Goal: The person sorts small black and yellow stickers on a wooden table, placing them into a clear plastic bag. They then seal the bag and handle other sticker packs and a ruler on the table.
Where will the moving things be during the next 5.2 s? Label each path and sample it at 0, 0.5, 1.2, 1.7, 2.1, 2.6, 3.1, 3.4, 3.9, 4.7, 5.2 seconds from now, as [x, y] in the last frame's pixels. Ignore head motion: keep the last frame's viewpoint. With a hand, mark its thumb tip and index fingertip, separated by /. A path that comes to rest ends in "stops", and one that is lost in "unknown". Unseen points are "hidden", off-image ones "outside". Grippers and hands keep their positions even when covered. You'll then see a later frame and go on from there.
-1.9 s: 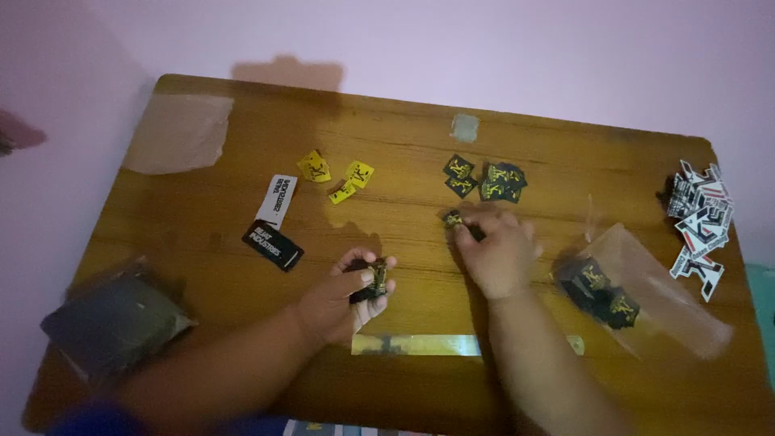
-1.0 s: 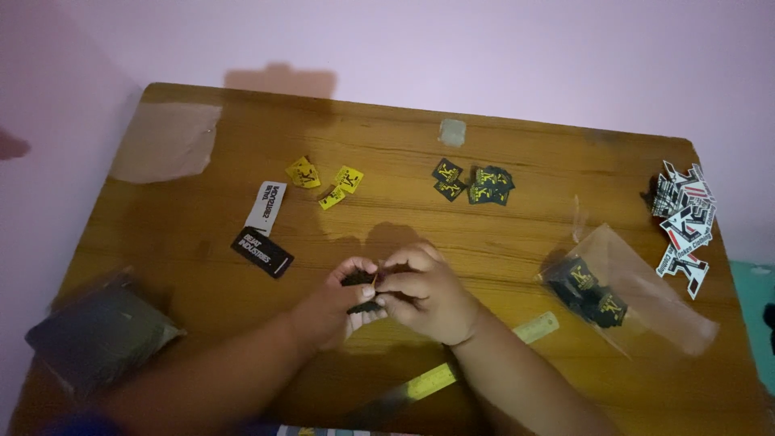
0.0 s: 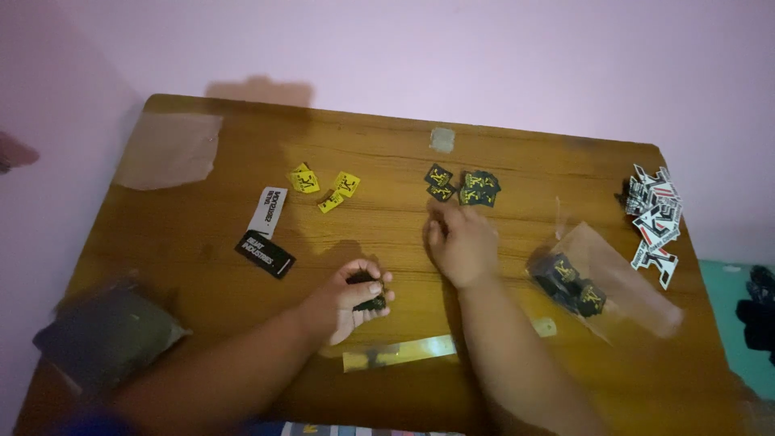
stack of black stickers: [367, 291] [372, 290] [371, 285] [371, 286] [365, 274] [375, 305] [373, 306] [372, 300] [378, 295] [379, 291] [381, 306]
black sticker with yellow logo: [442, 191] [433, 196] [404, 286] [375, 288] hidden hidden hidden hidden hidden hidden hidden
black sticker with yellow logo: [438, 176] [434, 180] [411, 298] [408, 287] [417, 288] [399, 306] [386, 302] hidden hidden hidden hidden
small pile of black stickers: [480, 188] [480, 188] [480, 188] [480, 188] [480, 188] [480, 188] [480, 188] [480, 188] [478, 188] [447, 243] [405, 281]
left hand: [382, 286]/[376, 276] [389, 289]/[384, 274] [380, 283]/[379, 265] [378, 284]/[378, 263] [373, 269]/[368, 255] [385, 295]/[390, 279] [384, 297]/[391, 279] [392, 296]/[392, 281] [386, 295]/[392, 274] [385, 289]/[388, 269] [389, 290]/[397, 273]
right hand: [432, 223]/[434, 208] [419, 208]/[442, 184] [421, 293]/[416, 277] [404, 290]/[419, 278] [421, 290]/[431, 286] [394, 314]/[408, 262] [388, 310]/[372, 274] [382, 312]/[359, 272] [488, 181]/[518, 192] [427, 253]/[438, 239] [390, 296]/[396, 269]

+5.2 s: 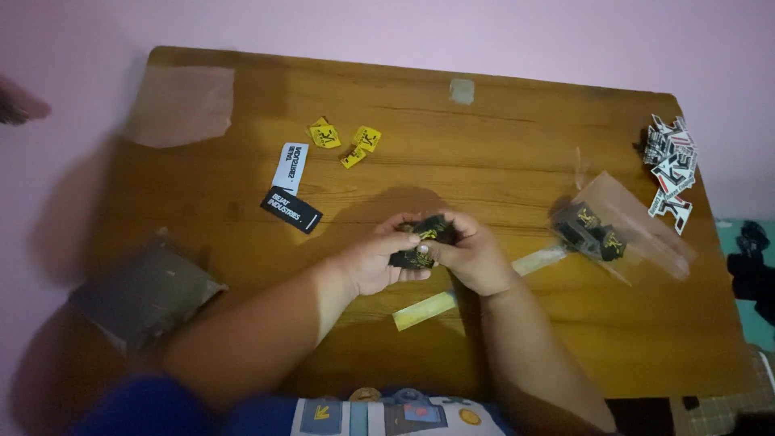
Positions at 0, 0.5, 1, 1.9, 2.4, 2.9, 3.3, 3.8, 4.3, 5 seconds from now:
stack of black stickers: [412, 254] [412, 259] [412, 242] [410, 236] [411, 242] [409, 241] [410, 240] [411, 245] stops
right hand: [419, 245]/[425, 218] [418, 248]/[430, 214] [435, 223]/[440, 215] [427, 230]/[434, 219] [437, 237]/[435, 233] [424, 247]/[430, 219] [426, 245]/[427, 225] [425, 249]/[429, 224] [436, 244]/[446, 225] [439, 249]/[449, 236]

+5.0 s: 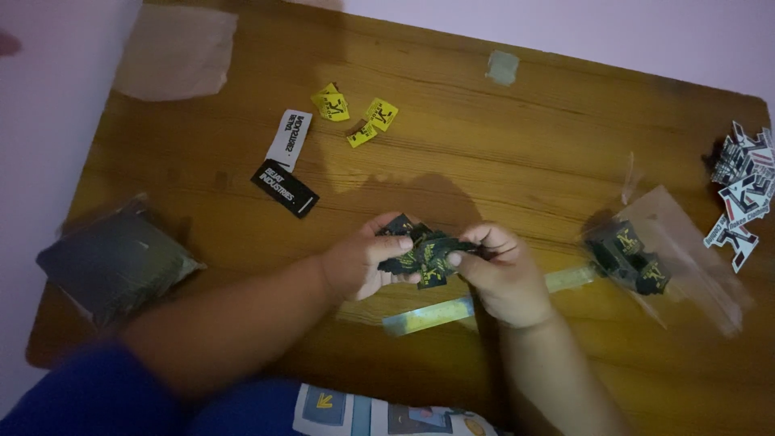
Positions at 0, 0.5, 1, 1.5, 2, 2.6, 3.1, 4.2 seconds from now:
stack of black stickers: [414, 248] [410, 250] [409, 255] [411, 268] [412, 283] [412, 265] [411, 269] [395, 239]
left hand: [415, 244]/[420, 223] [404, 254]/[429, 227] [410, 248]/[430, 231] [417, 265]/[439, 250] [418, 299]/[435, 272] [417, 271]/[435, 241] [422, 278]/[432, 250] [398, 243]/[408, 211]
right hand: [444, 258]/[457, 244] [443, 253]/[455, 244] [428, 266]/[440, 253] [420, 281]/[427, 240] [434, 261]/[429, 262] [477, 259]/[477, 253] [432, 263]/[427, 249] [458, 238]/[460, 207]

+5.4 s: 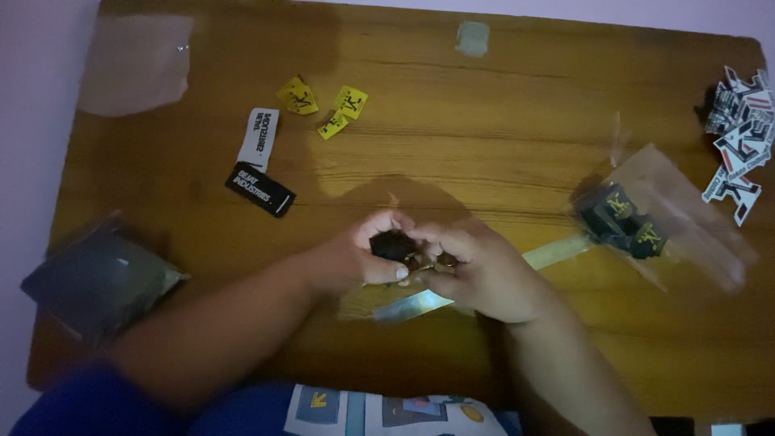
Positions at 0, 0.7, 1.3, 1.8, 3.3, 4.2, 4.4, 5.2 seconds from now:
stack of black stickers: [395, 248] [399, 271] [403, 281] [410, 250] [744, 287] [649, 344] outside outside
clear plastic bag with black stickers: [654, 217] [654, 217] [654, 217] [654, 217] [654, 217] [582, 265] [507, 275] [389, 433]
left hand: [405, 277]/[410, 236] [409, 308]/[426, 248] [398, 315]/[410, 217] [405, 278]/[406, 219] [415, 252]/[420, 242] [414, 248]/[421, 239] [396, 292]/[438, 283] [301, 408]/[341, 416]
right hand: [415, 274]/[399, 233] [419, 278]/[385, 258] [403, 302]/[383, 258] [406, 280]/[406, 241] [763, 301]/[733, 283] [644, 361]/[667, 345] outside outside

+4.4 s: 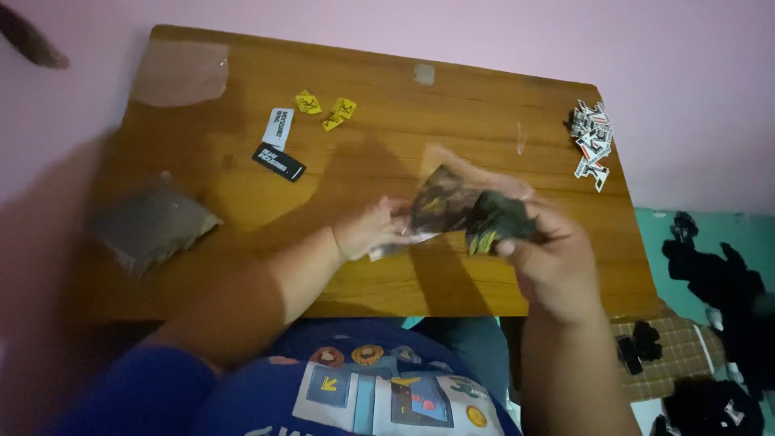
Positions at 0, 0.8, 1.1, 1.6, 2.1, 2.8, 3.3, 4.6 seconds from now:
stack of black stickers: [499, 223] [458, 331] [449, 338] [412, 345] [413, 348] [399, 333] [384, 320] hidden
clear plastic bag with black stickers: [460, 196] [391, 299] [389, 316] [384, 320] [379, 315] [388, 318] [386, 317] [384, 306]
left hand: [393, 201]/[417, 206] [339, 260]/[366, 265] [333, 272]/[374, 271] [329, 277]/[371, 266] [320, 271]/[356, 257] [357, 313]/[371, 291] [396, 350]/[403, 295] [384, 321]/[386, 287]
right hand: [492, 247]/[500, 227] [467, 344]/[449, 332] [449, 348]/[428, 318] [412, 366]/[409, 335] [408, 362]/[404, 341] [409, 339]/[413, 304] [383, 333]/[396, 308] [396, 309]/[384, 296]

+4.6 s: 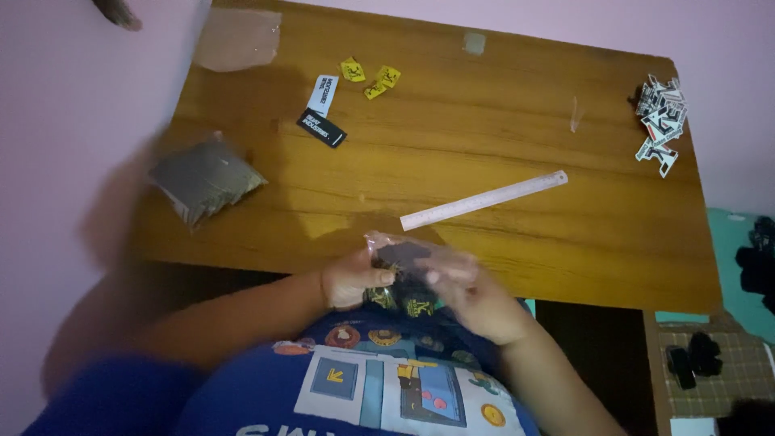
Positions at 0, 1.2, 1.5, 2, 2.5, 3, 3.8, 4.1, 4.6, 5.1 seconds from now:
clear plastic bag with black stickers: [414, 276] [355, 227] [342, 212] [340, 204] [346, 213] [344, 208] [352, 214] [350, 186] stops
yellow sticker with black logo: [389, 76] [389, 76] [382, 74] [404, 82] [398, 97] [370, 83] [356, 84] [389, 120] [382, 172] [359, 181]
folded yellow sticker: [375, 90] [375, 90] [375, 90] [375, 90] [375, 90] [369, 85] [354, 82] [388, 115] [380, 167] [357, 177]
small bunch of yellow stickers: [352, 70] [352, 70] [352, 70] [352, 70] [352, 70] [352, 70] [353, 80] [390, 110] [381, 163] [357, 173]
left hand: [412, 287]/[417, 255] [315, 219]/[340, 218] [315, 195]/[346, 206] [320, 181]/[341, 198] [324, 191]/[351, 205] [321, 187]/[352, 198] [325, 193]/[355, 204] [323, 180]/[343, 189] [340, 192]/[351, 172] [335, 196]/[351, 174]
right hand: [425, 274]/[413, 262] [425, 119]/[428, 121] [395, 70]/[401, 68] [409, 78]/[411, 78] [397, 91]/[399, 89] [375, 84]/[373, 72] [359, 81]/[365, 76] [387, 123]/[394, 106] [384, 176]/[395, 159] [360, 185]/[371, 165]

